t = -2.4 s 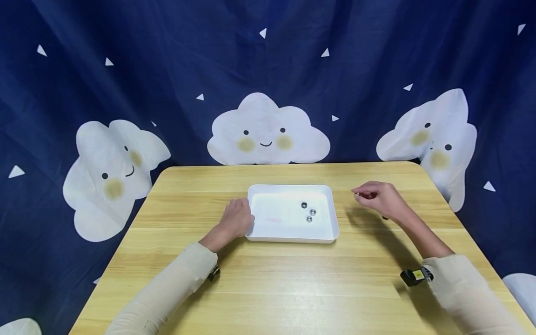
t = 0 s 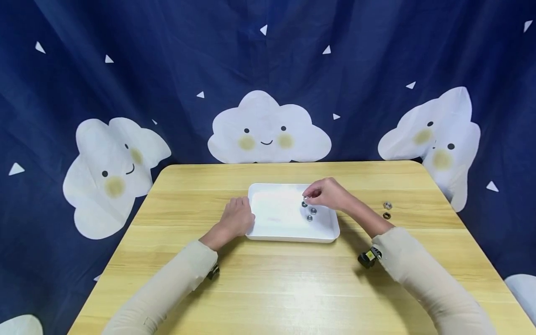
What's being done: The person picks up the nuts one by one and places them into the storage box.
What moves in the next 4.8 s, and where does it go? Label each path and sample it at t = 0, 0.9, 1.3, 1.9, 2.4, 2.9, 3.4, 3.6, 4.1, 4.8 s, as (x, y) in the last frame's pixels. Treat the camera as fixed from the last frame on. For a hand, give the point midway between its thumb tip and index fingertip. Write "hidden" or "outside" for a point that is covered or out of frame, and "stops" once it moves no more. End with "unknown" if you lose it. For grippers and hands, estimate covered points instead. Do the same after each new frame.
small silver nut: (305, 197) (299, 212) stops
right hand: (304, 201) (300, 213) (300, 214) (299, 217) (299, 217) (306, 210) (329, 200) (339, 198) (357, 199) (386, 199)

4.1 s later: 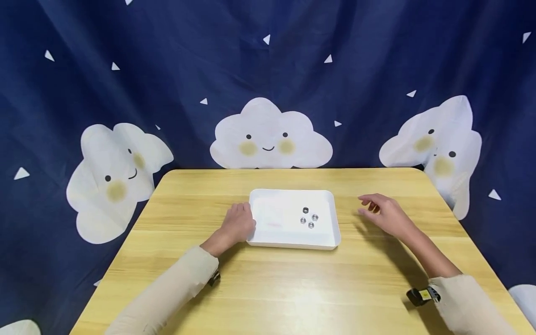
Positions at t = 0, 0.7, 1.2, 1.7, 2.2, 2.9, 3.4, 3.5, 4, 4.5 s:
right hand: (358, 205) (387, 206) (391, 209) (390, 213) (388, 212) (387, 213) (390, 213) (389, 213) (388, 211) (386, 205)

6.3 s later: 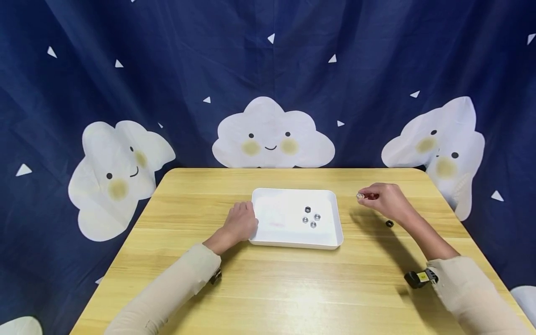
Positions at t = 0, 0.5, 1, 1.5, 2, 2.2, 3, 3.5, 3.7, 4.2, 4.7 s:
large silver nut: (360, 196) (351, 198) (345, 200) (336, 203) (328, 206) (324, 207) (315, 211) (307, 218) (304, 221) (302, 229) (302, 232)
right hand: (359, 198) (350, 200) (344, 202) (336, 205) (328, 208) (324, 210) (313, 215) (306, 223) (305, 226) (302, 232) (300, 237)

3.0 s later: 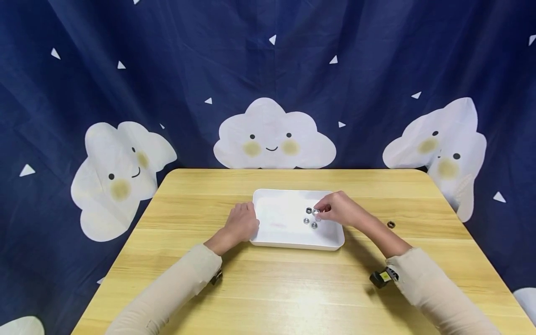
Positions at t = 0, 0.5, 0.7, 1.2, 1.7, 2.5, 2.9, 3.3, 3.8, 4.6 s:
large silver nut: (316, 212) (308, 219) (306, 222) (303, 230) stops
right hand: (315, 215) (307, 223) (306, 227) (303, 233) (301, 237) (303, 235) (308, 230) (313, 225) (322, 223) (339, 219)

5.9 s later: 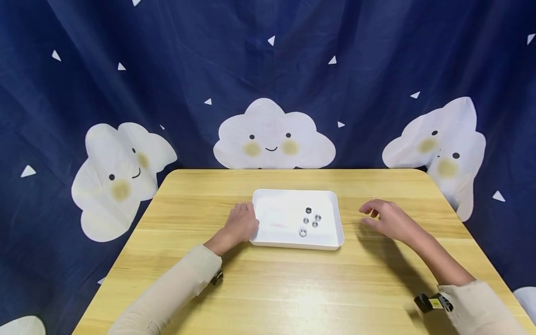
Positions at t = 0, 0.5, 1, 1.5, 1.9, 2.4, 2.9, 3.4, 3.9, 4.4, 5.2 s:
right hand: (361, 216) (370, 217) (379, 221) (386, 223) (389, 227) (392, 230) (392, 229) (392, 228) (392, 228) (390, 228) (388, 222)

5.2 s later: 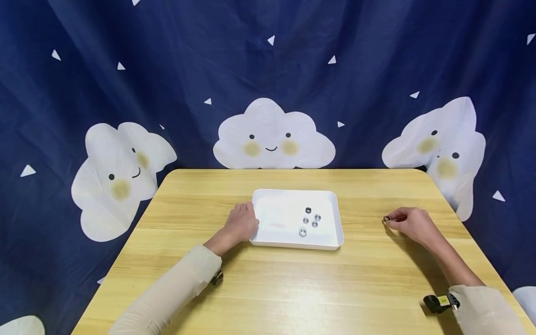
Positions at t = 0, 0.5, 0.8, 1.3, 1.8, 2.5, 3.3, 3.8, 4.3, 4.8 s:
black nut: (386, 219) (380, 216) (376, 212) (368, 210) (357, 208) (345, 206) (326, 203) (313, 205) (301, 209) (294, 213)
right hand: (388, 222) (381, 219) (377, 217) (369, 214) (360, 212) (347, 210) (328, 208) (315, 209) (302, 213) (296, 216)

